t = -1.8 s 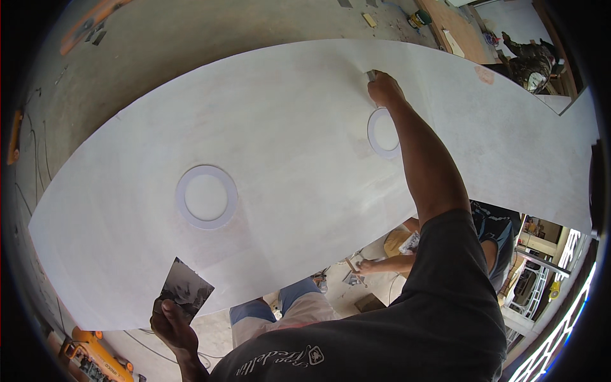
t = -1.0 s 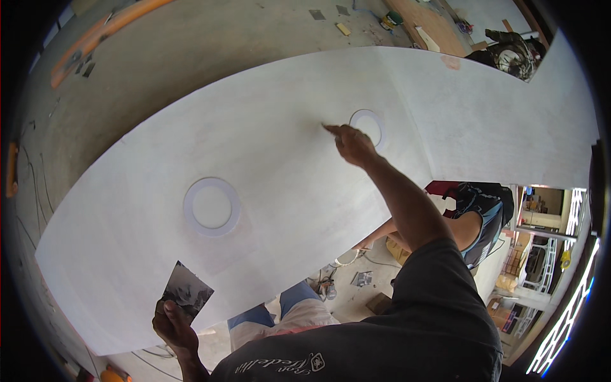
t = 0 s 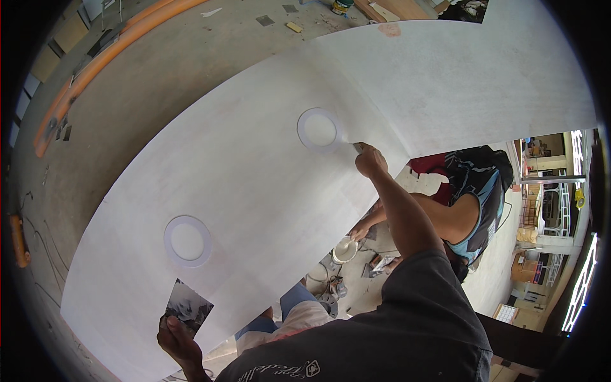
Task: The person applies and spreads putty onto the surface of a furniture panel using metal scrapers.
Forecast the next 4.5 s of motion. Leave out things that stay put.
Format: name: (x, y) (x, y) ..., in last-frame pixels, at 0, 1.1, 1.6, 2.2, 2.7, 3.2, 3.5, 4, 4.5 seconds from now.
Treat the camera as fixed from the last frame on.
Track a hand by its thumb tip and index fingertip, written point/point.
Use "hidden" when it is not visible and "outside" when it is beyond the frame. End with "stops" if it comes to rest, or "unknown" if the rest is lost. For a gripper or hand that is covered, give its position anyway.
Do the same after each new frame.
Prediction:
wide metal putty scraper: (188, 308) (238, 265) (272, 236) (262, 251) (259, 253) (253, 260) (251, 263) (254, 259) (258, 245)
metal putty scraper: (359, 149) (293, 220) (298, 267) (324, 121) (338, 143) (335, 136) (323, 152) (336, 141) (264, 169)
left hand: (166, 317)/(180, 329) (216, 264)/(228, 272) (249, 233)/(268, 225) (235, 249)/(252, 238) (233, 252)/(248, 241) (230, 259)/(242, 248) (228, 265)/(240, 252) (236, 264)/(241, 250) (233, 257)/(241, 235)
right hand: (362, 157)/(356, 145) (304, 233)/(285, 212) (310, 284)/(290, 287) (335, 124)/(319, 117) (349, 147)/(331, 141) (345, 143)/(332, 133) (330, 157)/(319, 152) (338, 149)/(332, 138) (265, 169)/(259, 165)

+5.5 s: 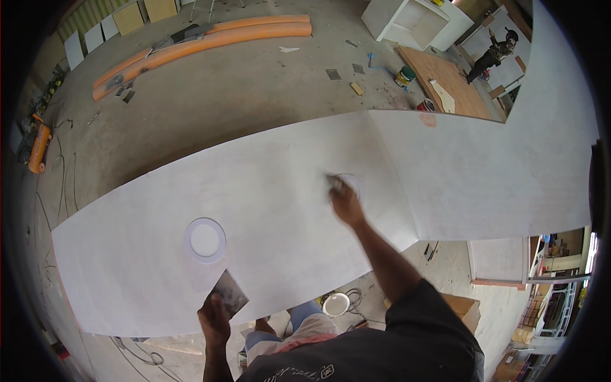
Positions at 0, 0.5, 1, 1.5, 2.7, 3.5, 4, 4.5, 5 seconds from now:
wide metal putty scraper: (225, 295) (231, 294) (222, 295) (198, 320) (255, 300) (188, 312) (175, 323) (152, 337) (201, 381)
metal putty scraper: (335, 182) (352, 142) (327, 155) (308, 196) (304, 265) (309, 293) (328, 216) (193, 305) outside
left hand: (217, 295)/(225, 302) (213, 294)/(224, 310) (205, 298)/(212, 316) (181, 321)/(190, 336) (246, 314)/(246, 291) (162, 312)/(173, 297) (156, 326)/(162, 313) (141, 351)/(158, 353) outside/(179, 368)
right hand: (333, 193)/(329, 180) (353, 152)/(348, 142) (331, 163)/(328, 154) (316, 205)/(306, 194) (318, 278)/(298, 262) (318, 299)/(307, 292) (326, 221)/(330, 216) (195, 308)/(189, 304) outside/(202, 377)

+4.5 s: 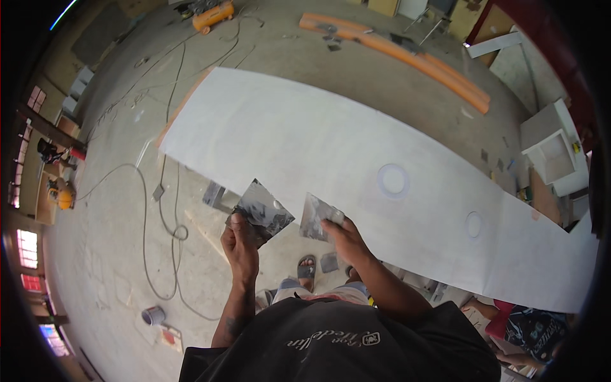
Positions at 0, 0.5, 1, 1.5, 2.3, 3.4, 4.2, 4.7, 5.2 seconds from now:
wide metal putty scraper: (262, 214) (316, 284) (466, 304) (479, 317) (452, 322) (447, 327) (457, 324) (454, 318) (463, 317)
metal putty scraper: (320, 219) (327, 298) (460, 311) (486, 333) (459, 334) (458, 333) (463, 330) (458, 329) (459, 336)
left hand: (233, 217)/(248, 232) (300, 272)/(308, 256) (461, 307)/(459, 285) (486, 323)/(480, 302) (465, 323)/(456, 304) (460, 328)/(448, 313) (467, 326)/(456, 309) (468, 317)/(452, 306) (468, 320)/(461, 309)
right hand: (322, 221)/(314, 215) (320, 298)/(315, 281) (463, 314)/(463, 293) (485, 338)/(490, 324) (459, 337)/(461, 328) (461, 337)/(459, 327) (467, 333)/(466, 323) (462, 331)/(462, 321) (461, 340)/(463, 329)

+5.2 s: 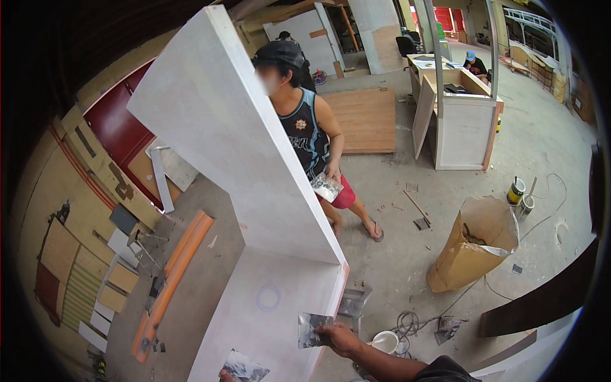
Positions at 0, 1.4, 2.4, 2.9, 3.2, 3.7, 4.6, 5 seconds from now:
wide metal putty scraper: (243, 368) (244, 373) (252, 381) outside outside outside outside outside
metal putty scraper: (315, 330) (330, 337) (326, 337) (280, 359) outside (266, 376) outside (264, 375)
left hand: (231, 373)/(239, 369) (226, 375)/(237, 373) outside/(244, 379) outside outside outside outside outside
right hand: (317, 329)/(311, 327) (334, 336)/(328, 333) (329, 335)/(323, 332) (293, 365)/(285, 362) outside (273, 377)/(263, 379) outside (271, 376)/(260, 373)

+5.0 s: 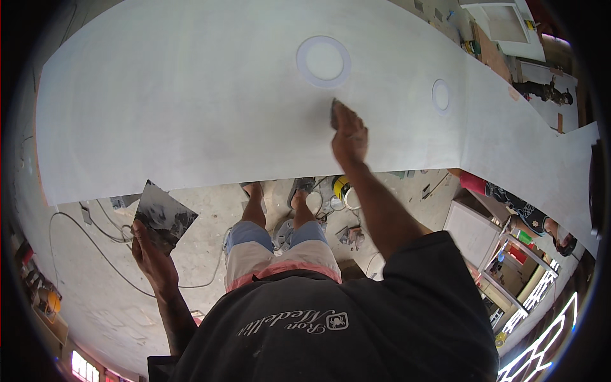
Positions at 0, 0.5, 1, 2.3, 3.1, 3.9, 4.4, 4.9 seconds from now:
wide metal putty scraper: (164, 216) (169, 219) (163, 216) (161, 214) (328, 187) hidden hidden hidden
metal putty scraper: (337, 115) (361, 110) (306, 133) (396, 154) (382, 183) (416, 199) (416, 181) (414, 188)
left hand: (132, 226)/(149, 212) (138, 228)/(153, 213) (132, 226)/(148, 212) (128, 225)/(143, 207) (327, 182)/(315, 148) (501, 169)/(488, 161) (524, 189)/(509, 175) (516, 197)/(497, 182)
right hand: (342, 128)/(337, 107) (362, 118)/(361, 102) (312, 145)/(296, 130) (384, 156)/(385, 144) (380, 192)/(377, 177) (416, 205)/(416, 194) (415, 188)/(416, 177) (412, 197)/(412, 184)

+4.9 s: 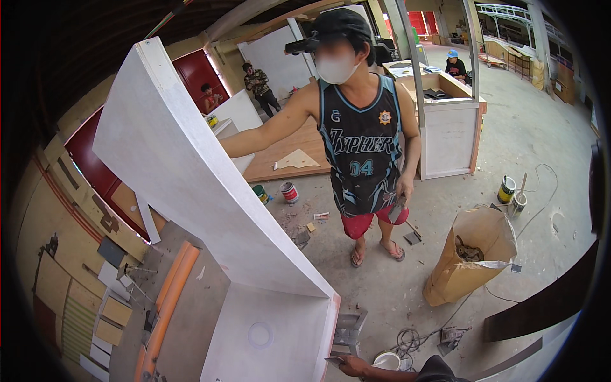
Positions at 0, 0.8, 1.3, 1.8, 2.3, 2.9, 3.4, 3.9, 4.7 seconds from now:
wide metal putty scraper: hidden outside outside outside outside (222, 376) (231, 379) outside outside
metal putty scraper: (335, 360) (333, 361) (313, 357) (308, 363) (261, 335) (259, 353) (253, 357) (265, 363) (264, 369)
left hand: outside outside outside outside outside outside/(213, 374) outside/(219, 371) outside/(223, 374) outside
right hand: (339, 366)/(335, 358) (337, 366)/(332, 358) (317, 361)/(314, 352) (311, 365)/(306, 361) (269, 341)/(264, 325) (271, 359)/(259, 339) (266, 360)/(250, 343) (279, 368)/(261, 346) (267, 380)/(256, 365)

